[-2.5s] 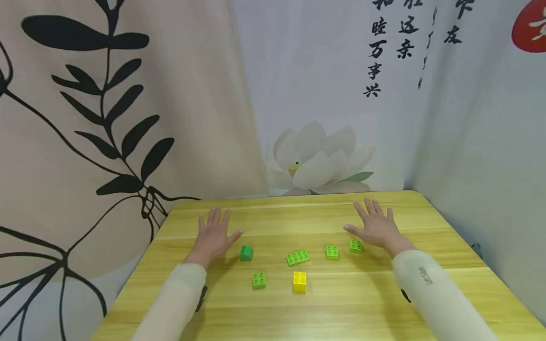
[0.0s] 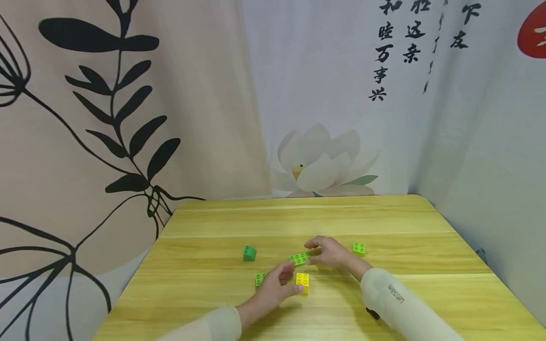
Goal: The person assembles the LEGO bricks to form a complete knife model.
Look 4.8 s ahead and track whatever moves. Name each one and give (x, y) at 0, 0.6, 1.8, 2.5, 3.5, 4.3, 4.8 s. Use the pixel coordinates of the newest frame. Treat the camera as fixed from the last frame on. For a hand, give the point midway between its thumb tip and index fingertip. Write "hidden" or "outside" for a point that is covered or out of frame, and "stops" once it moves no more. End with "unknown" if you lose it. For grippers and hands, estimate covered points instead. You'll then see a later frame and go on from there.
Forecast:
long lime green brick: (299, 259) (300, 259) (305, 250) (312, 255) (307, 273) stops
right hand: (300, 254) (300, 258) (306, 251) (312, 256) (306, 274) stops

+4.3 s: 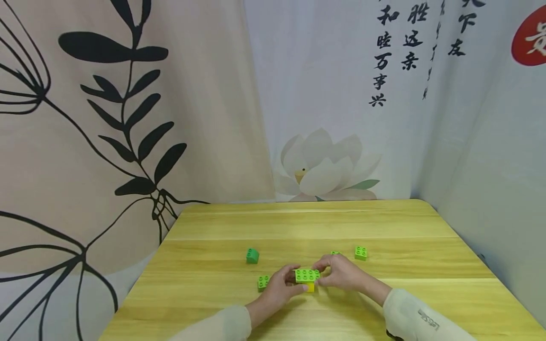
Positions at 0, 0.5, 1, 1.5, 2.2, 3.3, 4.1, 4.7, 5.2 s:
right hand: (308, 277) (305, 278) (306, 277) (306, 276) (305, 275) (339, 239) (358, 250) (357, 253) (358, 254)

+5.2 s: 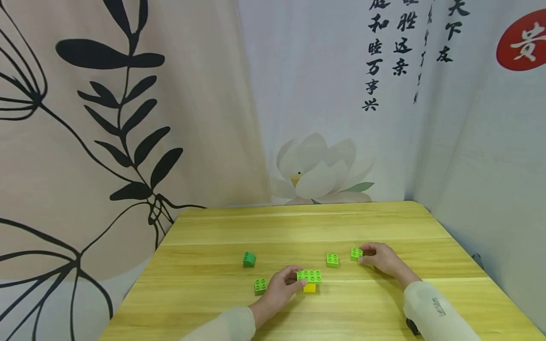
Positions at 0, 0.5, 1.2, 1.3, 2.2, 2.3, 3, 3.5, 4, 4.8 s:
lime green square brick: (357, 254) (357, 254) (353, 250) (353, 249) (329, 252) (327, 252) (318, 257) (312, 266) (309, 271) (309, 271)
right hand: (354, 254) (356, 253) (351, 250) (349, 249) (326, 252) (324, 252) (314, 258) (309, 268) (307, 272) (305, 272)

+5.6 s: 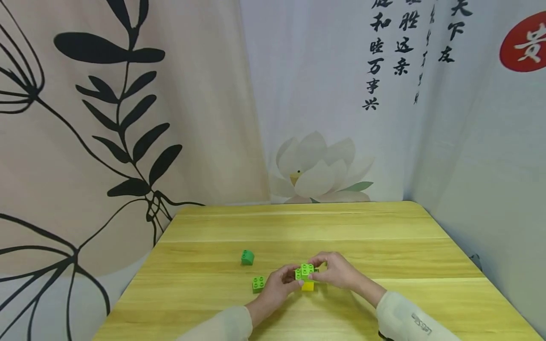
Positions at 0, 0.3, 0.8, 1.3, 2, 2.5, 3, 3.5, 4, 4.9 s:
right hand: (302, 272) (301, 272) (302, 269) (301, 270) (301, 269) (302, 268) (306, 263) (323, 246) (331, 252) (327, 260)

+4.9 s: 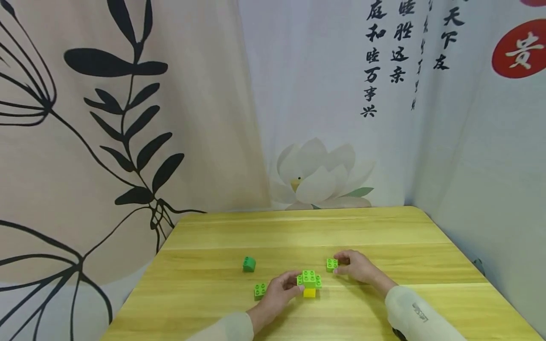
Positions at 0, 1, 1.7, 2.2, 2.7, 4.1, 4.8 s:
lime green square brick: (332, 265) (332, 261) (329, 258) (328, 257) (324, 257) (311, 269) (310, 271)
right hand: (328, 265) (329, 260) (327, 257) (325, 255) (321, 256) (308, 268) (305, 271)

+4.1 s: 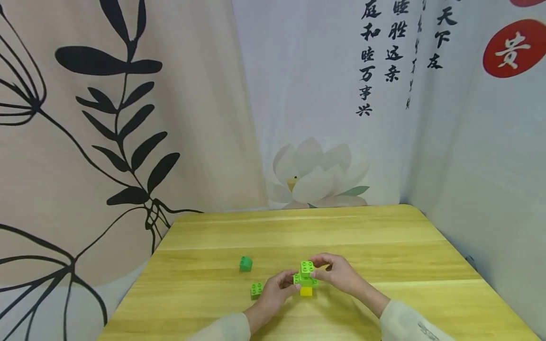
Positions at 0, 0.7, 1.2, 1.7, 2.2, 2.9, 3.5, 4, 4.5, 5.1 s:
left hand: (295, 278) (295, 278) (295, 278) (296, 277) (296, 278) (295, 278) (295, 277) (287, 266) (265, 251) (244, 275)

